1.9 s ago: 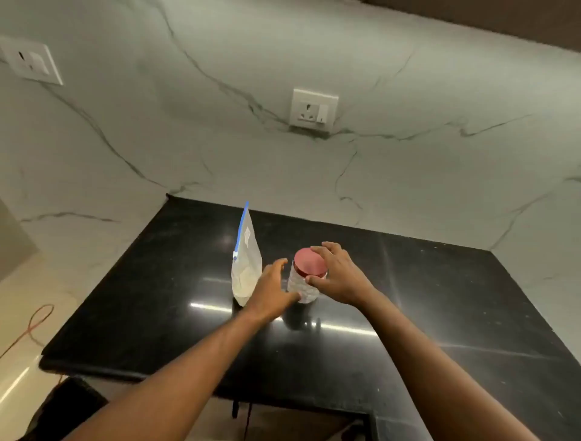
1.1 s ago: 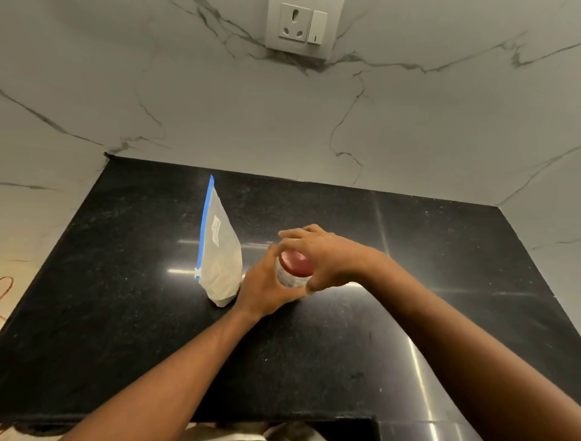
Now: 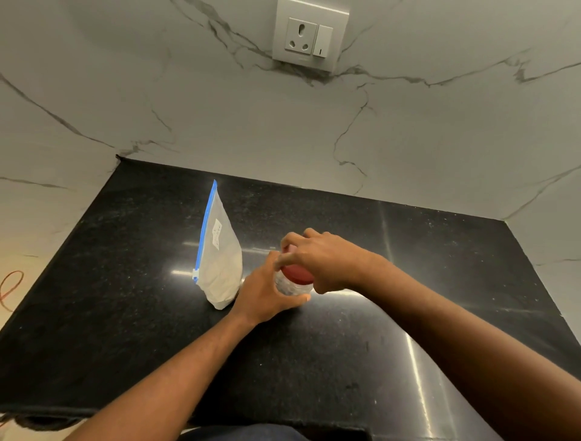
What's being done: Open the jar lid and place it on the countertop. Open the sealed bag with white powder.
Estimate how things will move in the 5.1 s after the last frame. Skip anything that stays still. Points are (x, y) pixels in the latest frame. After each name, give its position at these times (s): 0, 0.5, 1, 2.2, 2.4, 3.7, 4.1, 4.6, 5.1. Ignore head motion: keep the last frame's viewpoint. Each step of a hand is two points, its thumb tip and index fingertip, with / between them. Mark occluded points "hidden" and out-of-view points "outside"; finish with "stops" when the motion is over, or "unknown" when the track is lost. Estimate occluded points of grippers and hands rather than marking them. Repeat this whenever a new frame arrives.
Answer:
red jar lid: (297, 270) (356, 240) (349, 274) (346, 279) stops
clear plastic bag with blue zipper: (219, 250) (219, 250) (219, 250) (222, 273) (221, 271) (223, 262) stops
left hand: (312, 296)/(290, 253) (315, 298)/(289, 256) (313, 305)/(270, 249) (194, 286)/(188, 285) (193, 289)/(190, 283) (205, 240)/(212, 238) (209, 249)/(215, 242) (208, 253)/(214, 248) (198, 230)/(217, 221)
right hand: (311, 283)/(273, 261) (334, 249)/(364, 232) (332, 280)/(355, 268) (189, 275)/(176, 272) (194, 269)/(182, 267) (212, 227)/(211, 236) (218, 236)/(214, 237) (228, 236)/(222, 247) (235, 240)/(237, 246)

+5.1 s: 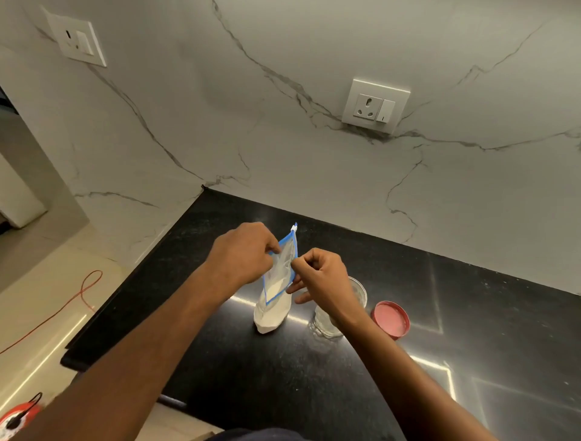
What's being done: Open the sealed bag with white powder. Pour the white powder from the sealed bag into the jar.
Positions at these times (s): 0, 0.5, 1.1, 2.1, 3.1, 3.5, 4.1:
clear plastic bag with blue zipper: (277, 284) (276, 284) (336, 219) (430, 273) (407, 276) (404, 274) (401, 273)
left hand: (265, 250)/(280, 245) (296, 238)/(290, 244) (358, 171)/(350, 184) (376, 232)/(383, 236) (341, 248)/(350, 250) (341, 252)/(347, 253) (338, 252)/(345, 252)
right hand: (293, 263)/(294, 269) (291, 264)/(285, 269) (375, 238)/(370, 238) (515, 273)/(524, 266) (475, 252)/(489, 247) (468, 250)/(480, 245) (462, 248)/(474, 243)

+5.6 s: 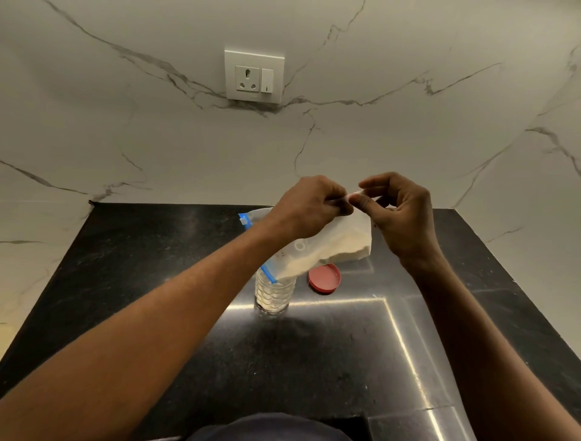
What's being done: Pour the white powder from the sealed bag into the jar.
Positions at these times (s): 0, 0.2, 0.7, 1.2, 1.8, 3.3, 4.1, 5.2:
clear plastic bag with blue zipper: (313, 244) (315, 245) (314, 239) (310, 237) (304, 241) (307, 237) (304, 237) (300, 234)
left hand: (345, 205)/(344, 209) (348, 210)/(346, 218) (270, 227)/(238, 187) (263, 240)/(247, 231) (256, 246)/(256, 241) stops
right hand: (350, 197)/(362, 184) (349, 234)/(362, 201) (359, 230)/(357, 230) (354, 225)/(352, 221) (347, 222)/(344, 214) (352, 215)/(353, 210) (347, 217)/(348, 212) (344, 212)/(344, 211)

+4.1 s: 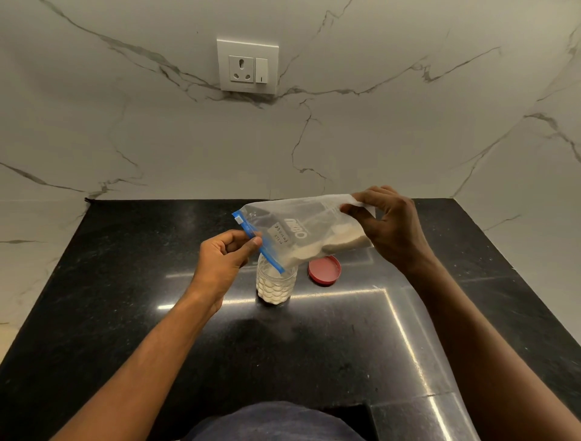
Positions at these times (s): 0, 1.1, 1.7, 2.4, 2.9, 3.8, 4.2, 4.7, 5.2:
clear plastic bag with blue zipper: (303, 229) (299, 226) (298, 228) (298, 229) (297, 227) (292, 227) (291, 229) (289, 225) (290, 222)
left hand: (256, 240)/(257, 233) (256, 242)/(256, 236) (254, 244)/(254, 238) (254, 247)/(253, 241) (256, 246)/(254, 241) (252, 250)/(252, 240) stops
right hand: (346, 207)/(347, 202) (343, 203)/(343, 201) (338, 203)/(340, 200) (329, 202)/(335, 200) (328, 203)/(330, 200) (323, 197)/(325, 194) (321, 199)/(323, 196) (324, 191)/(324, 193) (336, 219)/(342, 208)

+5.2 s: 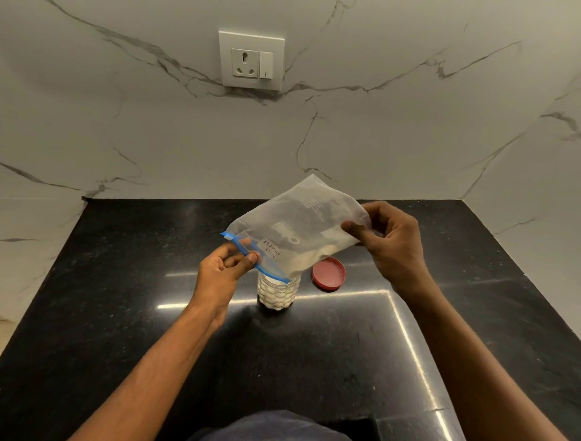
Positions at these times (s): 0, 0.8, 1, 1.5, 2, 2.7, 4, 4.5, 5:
clear plastic bag with blue zipper: (295, 227) (290, 228) (290, 234) (286, 237) (289, 228) (296, 230) (296, 234) (307, 225) (307, 227)
right hand: (344, 225)/(351, 213) (331, 228)/(333, 224) (331, 229)/(337, 220) (324, 228)/(329, 219) (328, 226)/(333, 221) (309, 271)/(310, 253) (326, 234)/(338, 215) (348, 218)/(355, 211) (337, 220)/(344, 195)

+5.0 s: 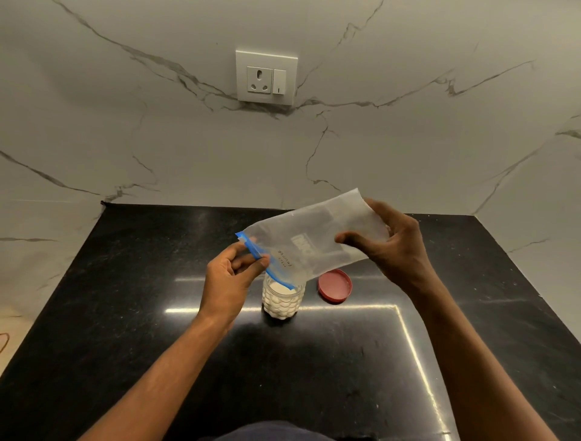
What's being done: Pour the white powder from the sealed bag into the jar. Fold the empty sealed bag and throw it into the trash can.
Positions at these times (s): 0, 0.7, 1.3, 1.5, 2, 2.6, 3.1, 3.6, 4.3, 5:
clear plastic bag with blue zipper: (313, 238) (315, 240) (280, 197) (271, 210) (262, 221) (266, 212) (274, 210) (268, 219) (278, 215) (280, 236)
left hand: (267, 260)/(260, 240) (271, 254)/(264, 234) (244, 176)/(241, 161) (257, 178)/(256, 159) (281, 190)/(273, 166) (249, 180)/(248, 170) (223, 166)/(224, 160) (246, 204)/(248, 197) (226, 237)/(243, 210) (261, 236)/(262, 227)
right hand: (343, 234)/(350, 209) (360, 226)/(357, 217) (319, 172)/(331, 145) (292, 168)/(291, 152) (297, 194)/(294, 180) (310, 179)/(309, 171) (328, 169)/(326, 162) (302, 191)/(292, 182) (320, 230)/(310, 221) (282, 224)/(278, 215)

